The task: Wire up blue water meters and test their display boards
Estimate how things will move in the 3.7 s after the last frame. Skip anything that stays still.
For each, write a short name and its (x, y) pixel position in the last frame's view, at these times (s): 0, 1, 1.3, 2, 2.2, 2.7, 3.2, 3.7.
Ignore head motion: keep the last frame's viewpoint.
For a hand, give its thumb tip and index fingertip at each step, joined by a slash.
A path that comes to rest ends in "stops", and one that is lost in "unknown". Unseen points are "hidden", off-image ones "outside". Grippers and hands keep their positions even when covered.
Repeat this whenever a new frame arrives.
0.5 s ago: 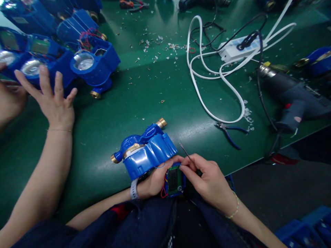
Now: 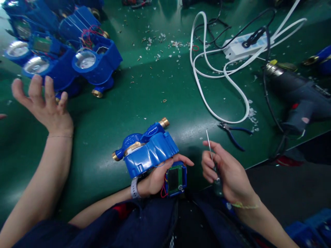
blue water meter with brass fittings: (147, 149) (142, 142) stops
green display board in blue frame: (175, 179) (172, 165) (171, 164) (171, 164) (171, 164) (171, 165) (171, 164) (173, 167)
green-handled screwdriver: (214, 167) (199, 172) (199, 173) (198, 172) (198, 170) (199, 167) (198, 168) (201, 169)
left hand: (34, 107)/(51, 83) (168, 146)/(182, 151) (168, 148)/(182, 152) (168, 148)/(181, 154) (169, 149)/(181, 154) (168, 149)/(181, 154) (167, 148)/(180, 152) (169, 152)/(186, 148)
right hand: (211, 143)/(203, 144) (211, 184)/(195, 172) (214, 186)/(197, 172) (223, 190)/(199, 174) (223, 184)/(198, 171) (220, 179)/(198, 169) (217, 182)/(196, 168) (217, 180)/(198, 170)

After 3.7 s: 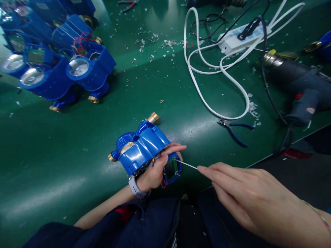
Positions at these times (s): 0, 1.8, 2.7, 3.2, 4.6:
blue water meter with brass fittings: (141, 145) (142, 143) (141, 144) (141, 144) (134, 148)
green display board in blue frame: (172, 169) (171, 165) (172, 165) (171, 166) (173, 159)
green-handled screwdriver: (201, 170) (196, 165) (196, 163) (195, 164) (213, 154)
left hand: (167, 154)/(185, 148) (168, 151)/(186, 155) (166, 151)/(185, 142) (166, 151)/(185, 142) (168, 138)/(179, 132)
right hand: (218, 181)/(198, 171) (219, 179)/(195, 170) (208, 169)/(192, 167) (209, 174)/(190, 167) (210, 159)/(208, 143)

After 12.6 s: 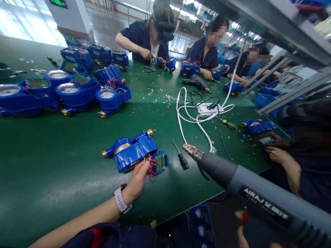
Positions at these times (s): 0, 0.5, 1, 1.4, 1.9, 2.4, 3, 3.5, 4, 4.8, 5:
green display board in blue frame: (160, 163) (159, 163) (160, 164) (160, 168) (160, 169) (159, 170) (157, 173) (156, 172) stops
green-handled screwdriver: (180, 156) (180, 156) (180, 156) (180, 154) (181, 164) (170, 164) (170, 165) (181, 183) (177, 188) (175, 182) (175, 181)
dark gray heat gun: (256, 196) (254, 169) (246, 156) (239, 146) stops
left hand: (149, 160)/(157, 160) (148, 160)/(154, 158) (162, 165)/(157, 157) (163, 165)/(158, 163) (161, 165)/(158, 164) (156, 162)/(158, 164) (149, 153)/(167, 164) (152, 154)/(165, 161) (152, 155)/(166, 164) (150, 156)/(166, 158) (150, 156)/(165, 158)
right hand: (236, 202)/(221, 187) (261, 173)/(250, 166) unknown

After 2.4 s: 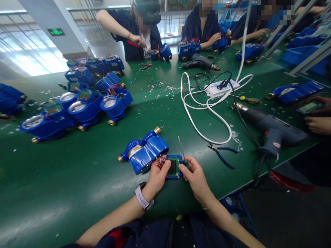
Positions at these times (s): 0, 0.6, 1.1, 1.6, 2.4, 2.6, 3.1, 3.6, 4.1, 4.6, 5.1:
green-handled screwdriver: (185, 159) (184, 160) (199, 177) (196, 184) (192, 178) (192, 176) (190, 174) (192, 167) (190, 170) (186, 175) (179, 176)
left hand: (169, 160)/(172, 161) (158, 152)/(180, 160) (162, 153)/(178, 156) (162, 153)/(180, 160) (160, 154)/(179, 153) (161, 155)/(178, 154) (163, 155)/(178, 155) (166, 157)/(179, 159) (165, 156)/(177, 158) stops
right hand: (179, 164)/(181, 161) (180, 164)/(181, 161) (201, 181)/(195, 171) (200, 191)/(190, 179) (201, 186)/(189, 176) (200, 185)/(188, 175) (204, 187)/(187, 174) (206, 173)/(189, 168) (201, 177)/(186, 171) (191, 182)/(181, 172) (183, 187)/(176, 172)

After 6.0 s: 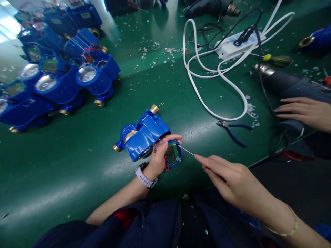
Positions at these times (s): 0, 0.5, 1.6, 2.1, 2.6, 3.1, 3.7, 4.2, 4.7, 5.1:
green-handled screwdriver: (199, 159) (195, 154) hidden hidden (196, 176) (198, 157) (197, 152) (196, 148) (194, 158) (190, 162)
right hand: (209, 168)/(193, 157) (216, 167)/(192, 156) (190, 163)/(181, 143) (185, 161)/(176, 143) (198, 176)/(187, 162) (207, 166)/(192, 157) unknown

